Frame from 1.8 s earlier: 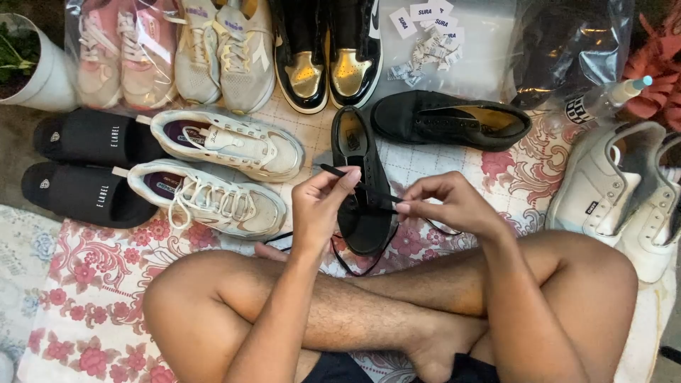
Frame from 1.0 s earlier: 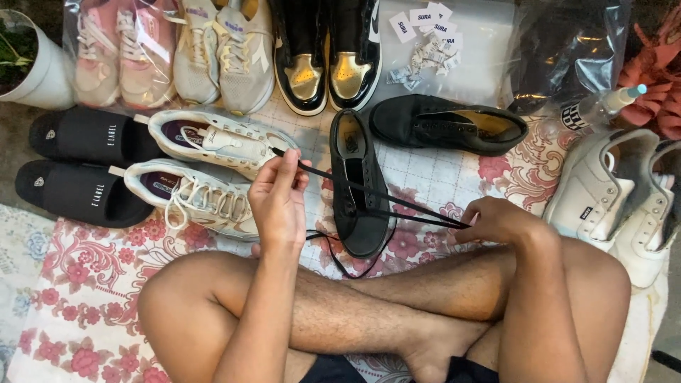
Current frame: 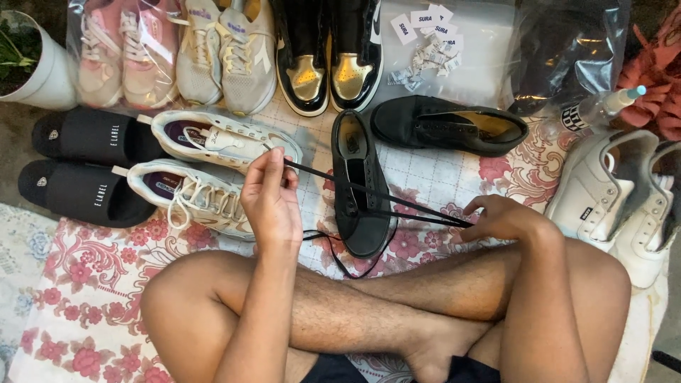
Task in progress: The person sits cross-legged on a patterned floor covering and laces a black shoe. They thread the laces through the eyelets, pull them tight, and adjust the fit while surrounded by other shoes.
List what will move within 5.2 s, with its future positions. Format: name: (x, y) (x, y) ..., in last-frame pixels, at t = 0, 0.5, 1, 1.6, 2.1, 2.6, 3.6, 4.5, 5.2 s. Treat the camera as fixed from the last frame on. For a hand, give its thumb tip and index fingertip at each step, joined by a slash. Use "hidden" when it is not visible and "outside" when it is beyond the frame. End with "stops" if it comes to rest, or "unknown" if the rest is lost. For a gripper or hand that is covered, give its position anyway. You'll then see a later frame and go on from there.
black shoelace: (397, 209) (398, 214) (383, 208) (380, 202) (407, 218) (374, 206) (430, 216) (422, 218) (440, 213)
left hand: (274, 153)/(276, 152) (354, 182)/(352, 177) (384, 199)/(380, 191) (362, 183)/(363, 181) (355, 195)/(338, 208) (347, 198)/(340, 196) (347, 192)/(360, 186) (359, 194)/(351, 198) (344, 212)/(350, 203)
right hand: (460, 241)/(470, 216) (443, 224)/(451, 197) (377, 220)/(377, 211) (393, 213)/(394, 208) (470, 213)/(461, 214) (373, 208)/(369, 202) (363, 216)/(367, 215) (353, 209)/(358, 212) (372, 206)/(360, 196)

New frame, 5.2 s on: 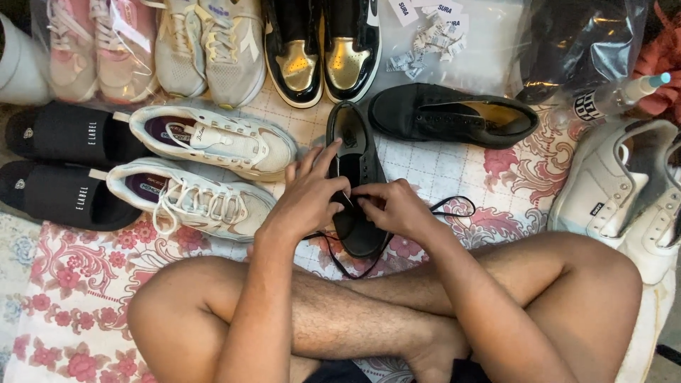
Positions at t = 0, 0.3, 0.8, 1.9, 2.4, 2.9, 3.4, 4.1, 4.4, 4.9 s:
black sneaker: (356, 177) (354, 176) (357, 176) (355, 177) (358, 178) (357, 178) (356, 177) (356, 177) (360, 175) (376, 153)
black shoelace: (438, 211) (438, 211) (441, 210) (383, 230) (387, 232) (369, 255) (309, 249) (336, 258) (337, 258) (333, 250)
left hand: (337, 210)/(344, 200) (340, 209)/(344, 202) (342, 216)/(344, 202) (340, 217)/(343, 200) (357, 230)/(360, 217) (363, 250)/(350, 239) (171, 289)/(236, 267) (346, 176)/(330, 191) (336, 181)/(338, 198) (342, 179)/(344, 208)
right hand: (367, 203)/(354, 193) (364, 208)/(348, 194) (362, 205)/(351, 204) (387, 201)/(376, 194) (380, 189)/(371, 187) (378, 190)/(371, 188) (379, 190)/(373, 185) (364, 186)/(383, 183) (361, 182)/(396, 145) (380, 185)/(381, 145)

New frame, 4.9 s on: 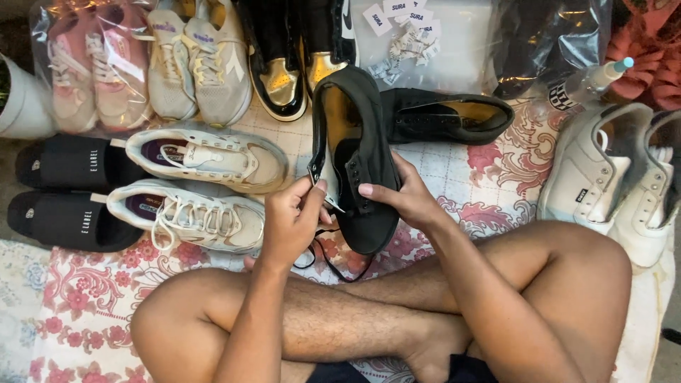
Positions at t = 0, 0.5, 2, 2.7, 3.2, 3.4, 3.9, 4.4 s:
black sneaker: (356, 160) (363, 146) (364, 160) (353, 169) (352, 172) (353, 173) stops
left hand: (324, 186)/(328, 214) (334, 193)/(335, 205) (339, 195)/(342, 211) (335, 199)/(333, 213) (338, 202)/(334, 213) (334, 201)/(330, 209) (331, 200)/(328, 202) (332, 212)/(330, 204)
right hand: (364, 190)/(364, 152) (370, 176)/(386, 142) (371, 176)/(386, 155) (353, 195)/(349, 184) (348, 203)/(346, 198) (350, 199)/(347, 197) (355, 193)/(354, 191) (356, 192)/(356, 190)

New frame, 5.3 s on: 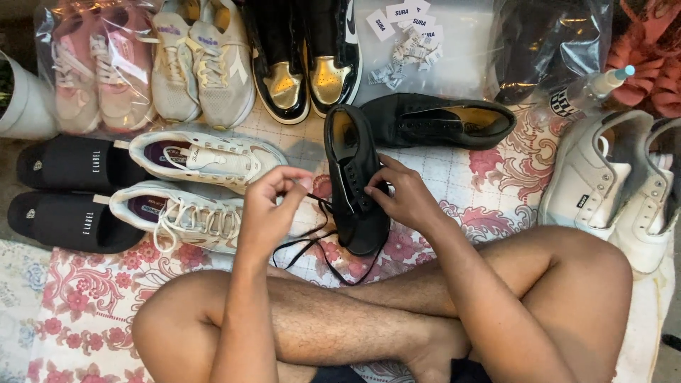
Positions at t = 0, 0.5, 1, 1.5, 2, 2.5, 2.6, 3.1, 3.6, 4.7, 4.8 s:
black shoelace: (317, 232) (329, 264) (331, 265) (332, 266) (330, 264) stops
left hand: (308, 185)/(313, 176) (347, 228)/(336, 226) (345, 214)/(337, 216) (345, 206)/(337, 210) (337, 224)/(330, 228) (339, 206)/(340, 209) (342, 206)/(340, 206) (347, 212)/(342, 214) (351, 215)/(344, 213) stops
right hand: (368, 189)/(369, 187) (369, 188)/(371, 185) (372, 182)/(385, 177) (361, 229)/(366, 232) (358, 236)/(366, 239) (360, 201)/(357, 199) (357, 202)/(356, 200) (357, 207)/(363, 206) (360, 209)/(364, 207) stops

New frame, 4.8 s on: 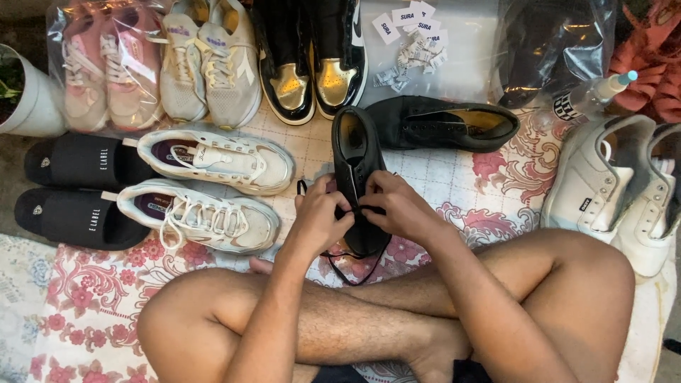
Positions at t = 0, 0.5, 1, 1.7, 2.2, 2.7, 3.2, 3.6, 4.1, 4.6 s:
black shoelace: (335, 257) (334, 256) (335, 258) (335, 256) (335, 256) (369, 206) (369, 209) (337, 256) (334, 252) (366, 215)
left hand: (352, 219)/(347, 216) (350, 214)/(345, 217) (357, 207)/(343, 218) (358, 206)/(342, 217) (353, 212)/(341, 218) (351, 212)/(339, 216) (347, 207)/(339, 197) (355, 220)/(348, 218) (345, 205)/(342, 207) (345, 217)/(338, 220)
right hand: (366, 212)/(363, 207) (364, 209)/(369, 210) (370, 213)/(376, 212) (397, 203)/(400, 206) (401, 202)/(404, 206) (412, 197)/(413, 202) (398, 193)/(399, 177) (373, 226)/(376, 221) (372, 226)/(383, 227) (386, 243)/(389, 245)

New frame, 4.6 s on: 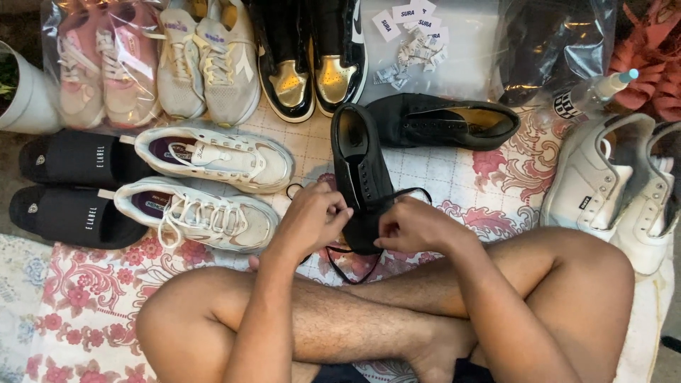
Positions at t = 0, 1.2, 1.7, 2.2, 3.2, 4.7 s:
black shoelace: (367, 213) (340, 230) (345, 224) (348, 213) (377, 215) (391, 219)
left hand: (346, 215)/(339, 219) (309, 243)/(313, 246) (307, 239)/(308, 237) (297, 223)/(293, 216) (337, 215)/(330, 216) (346, 211)/(345, 210)
right hand: (387, 242)/(390, 243) (379, 231)/(378, 221) (399, 232)/(388, 223) (401, 229)/(390, 223) (425, 242)/(441, 228) (445, 222)/(452, 212)

